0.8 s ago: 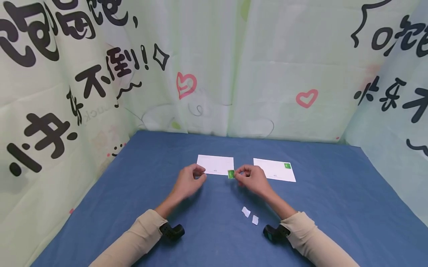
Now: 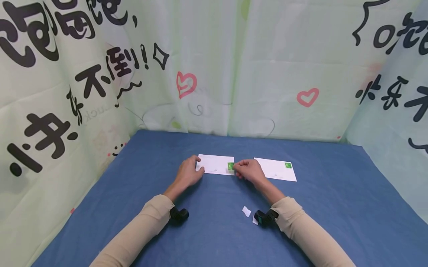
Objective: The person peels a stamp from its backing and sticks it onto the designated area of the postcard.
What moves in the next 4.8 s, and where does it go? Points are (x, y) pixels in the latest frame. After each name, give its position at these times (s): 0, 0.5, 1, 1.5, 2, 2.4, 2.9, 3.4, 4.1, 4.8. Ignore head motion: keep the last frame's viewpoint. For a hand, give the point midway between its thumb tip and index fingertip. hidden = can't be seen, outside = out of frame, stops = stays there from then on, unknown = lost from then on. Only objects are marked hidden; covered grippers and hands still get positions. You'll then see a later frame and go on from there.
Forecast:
right hand: (240, 168) (239, 164) (239, 162) (238, 161) (239, 162) (239, 163) (240, 164) (240, 158) (231, 163) (230, 164)

